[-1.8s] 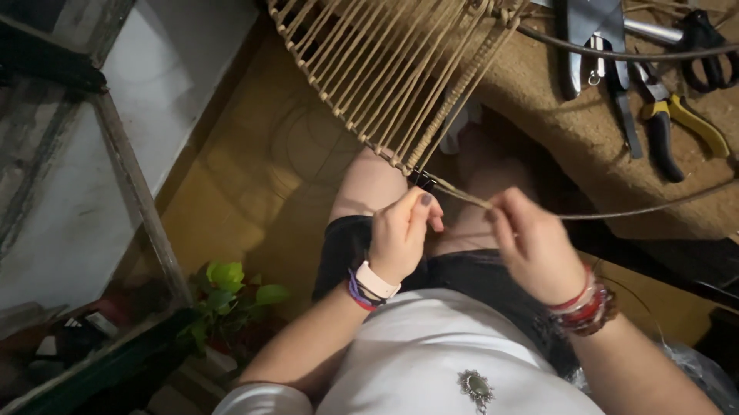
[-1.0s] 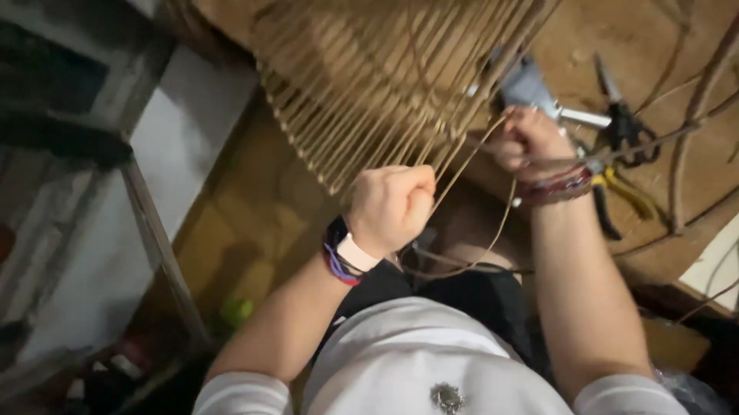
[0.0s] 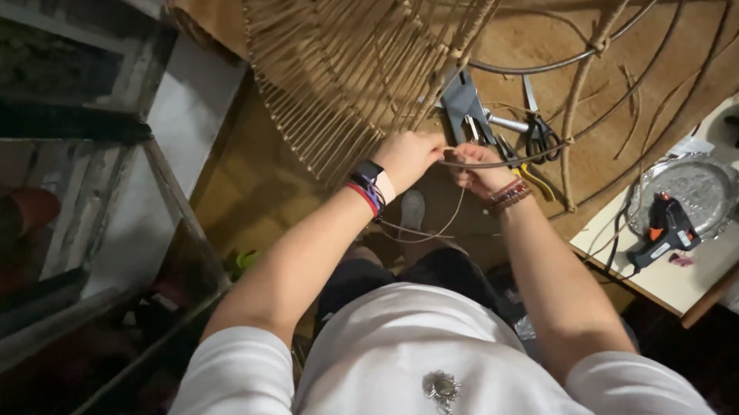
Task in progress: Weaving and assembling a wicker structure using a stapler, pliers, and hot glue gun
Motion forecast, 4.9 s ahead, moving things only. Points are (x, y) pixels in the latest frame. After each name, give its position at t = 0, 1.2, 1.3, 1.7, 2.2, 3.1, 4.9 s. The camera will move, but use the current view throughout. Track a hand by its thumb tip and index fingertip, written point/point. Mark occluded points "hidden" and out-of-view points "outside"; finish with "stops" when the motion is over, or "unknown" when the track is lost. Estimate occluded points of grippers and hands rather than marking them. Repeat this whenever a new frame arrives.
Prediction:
long tan wicker strand: (450, 150) (456, 214) (460, 212) (471, 178) (416, 237) (385, 304) (377, 272)
left hand: (440, 154)/(443, 145) (440, 154)/(431, 149) (439, 155)/(438, 150) (436, 143)/(430, 144) (380, 256)/(374, 266) (357, 313)/(344, 320) (371, 280)/(402, 270)
right hand: (456, 160)/(452, 158) (374, 230)/(371, 242) (387, 244)/(386, 251) (546, 176)/(538, 179) (494, 184)/(453, 175) (389, 287)/(386, 289) (354, 316)/(348, 328)

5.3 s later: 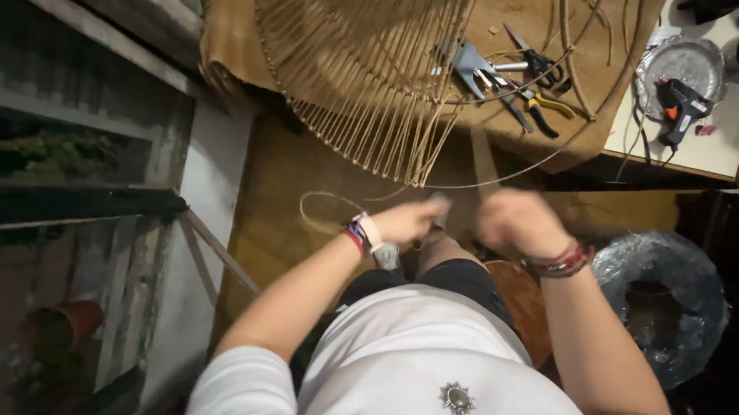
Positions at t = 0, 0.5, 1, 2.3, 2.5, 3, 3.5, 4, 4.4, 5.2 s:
long tan wicker strand: (487, 184) (474, 186) (448, 183) (447, 212) (466, 174) (479, 213) (495, 157) (502, 220) (530, 185) (441, 113)
left hand: (419, 218)/(439, 207) (422, 223)/(431, 219) (451, 167)/(468, 163) (442, 197)/(451, 194) (448, 224)/(459, 231) (458, 246)/(449, 263) (459, 198)/(468, 207) (479, 127)/(480, 126) (475, 57)/(481, 72) (428, 130)/(444, 125)
right hand: (499, 205)/(492, 233) (483, 222)/(481, 242) (468, 206)/(458, 211) (462, 228)/(452, 231) (481, 180)/(467, 175) (510, 152)/(483, 149) (497, 174)/(472, 174) (501, 198)/(504, 194) (514, 156)/(520, 151) (457, 107)/(448, 104)

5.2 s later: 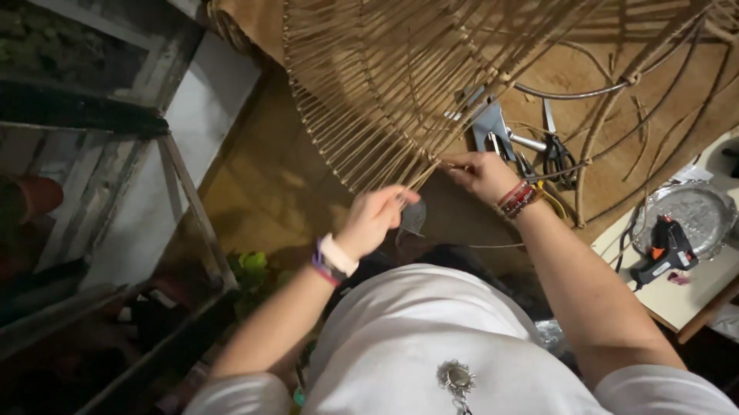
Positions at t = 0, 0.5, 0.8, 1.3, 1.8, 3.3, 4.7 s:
long tan wicker strand: (425, 176) (412, 185) (423, 171) (458, 145) (584, 61) (454, 201) (423, 208)
left hand: (400, 197)/(417, 198) (386, 217)/(401, 196) (412, 212)/(424, 183) (468, 202)/(465, 189) (538, 74)/(547, 67) (431, 227)/(431, 233) (421, 214)/(435, 225)
right hand: (447, 171)/(440, 162) (450, 172)/(439, 159) (447, 169)/(442, 162) (499, 62)/(486, 72) (547, 55)/(537, 44) (416, 308)/(418, 309) (484, 283)/(467, 298)

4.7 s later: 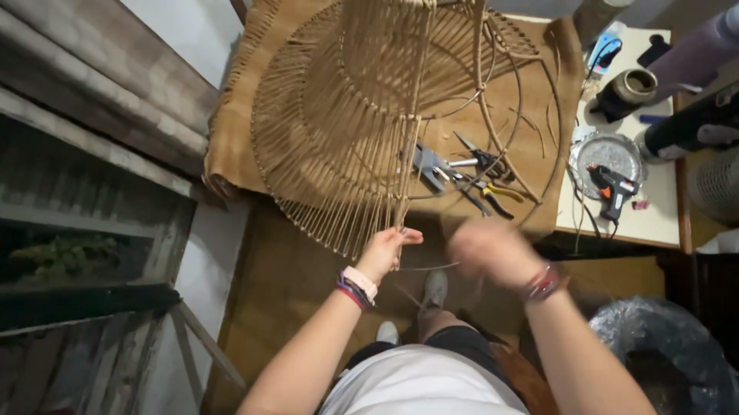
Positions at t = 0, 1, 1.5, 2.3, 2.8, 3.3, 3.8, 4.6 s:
long tan wicker strand: (403, 219) (428, 216) (419, 305) (380, 300) (429, 322) (450, 264) (428, 220) (438, 218)
left hand: (406, 230)/(421, 234) (401, 235)/(408, 241) (369, 244)/(378, 250) (350, 258)/(360, 269) (339, 250)/(347, 260) (388, 265)/(400, 273) (394, 263)/(397, 247) (421, 267)/(427, 270)
right hand: (472, 242)/(470, 264) (436, 238)/(435, 248) (392, 265)/(380, 248) (394, 304)/(393, 275) (470, 303)/(470, 298) (441, 220)/(447, 206) (430, 247)/(435, 264) (460, 93)/(464, 102)

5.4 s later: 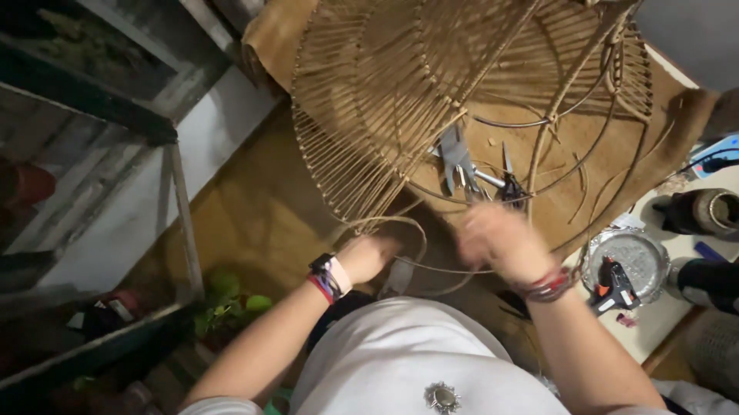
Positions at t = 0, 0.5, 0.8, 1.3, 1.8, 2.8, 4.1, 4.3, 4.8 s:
long tan wicker strand: (416, 225) (411, 221) (448, 263) (430, 226) (419, 189) (432, 139) (432, 197) (430, 235) (418, 222)
left hand: (381, 251)/(381, 253) (421, 232)/(434, 231) (391, 252)/(392, 255) (412, 231)/(431, 216) (413, 212)/(430, 205) (408, 162)/(412, 170) (424, 225)/(430, 216) (440, 220)/(439, 213) (390, 213)/(406, 215)
right hand: (479, 222)/(466, 235) (429, 262)/(429, 278) (476, 219)/(457, 220) (449, 247)/(440, 246) (428, 264)/(421, 257) (471, 125)/(466, 107) (432, 180)/(429, 181) (424, 166)/(427, 173) (436, 241)/(422, 237)

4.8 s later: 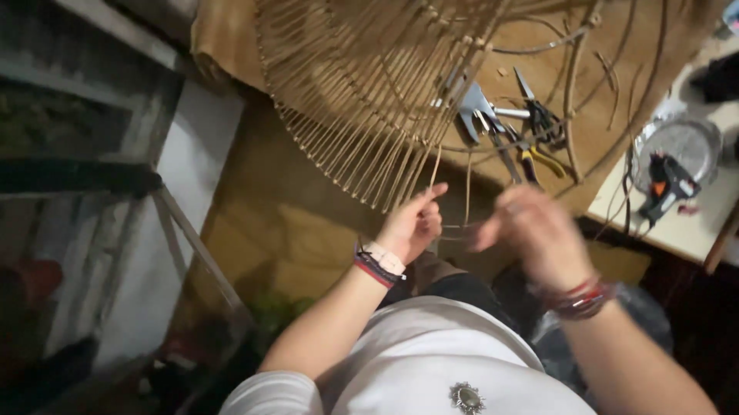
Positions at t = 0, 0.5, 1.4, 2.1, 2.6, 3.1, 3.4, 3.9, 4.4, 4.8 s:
long tan wicker strand: (468, 190) (421, 270) (464, 231) (438, 230) (436, 226) (467, 171) (442, 220) (463, 227) (460, 226) (451, 232)
left hand: (426, 188)/(441, 183) (423, 231)/(418, 255) (413, 252)/(412, 250) (429, 241)/(417, 260) (426, 237)/(421, 260) (417, 230)/(429, 238) (427, 252)/(409, 261) (424, 250)/(410, 262) (427, 254)/(414, 260) (432, 248)/(424, 264)
right hand: (512, 209)/(493, 210) (427, 296)/(428, 297) (466, 270)/(451, 277) (433, 278)/(428, 278) (428, 293)/(426, 297) (507, 186)/(507, 187) (434, 265)/(424, 259) (435, 273)/(426, 262) (443, 261)/(433, 252) (432, 290)/(427, 280)

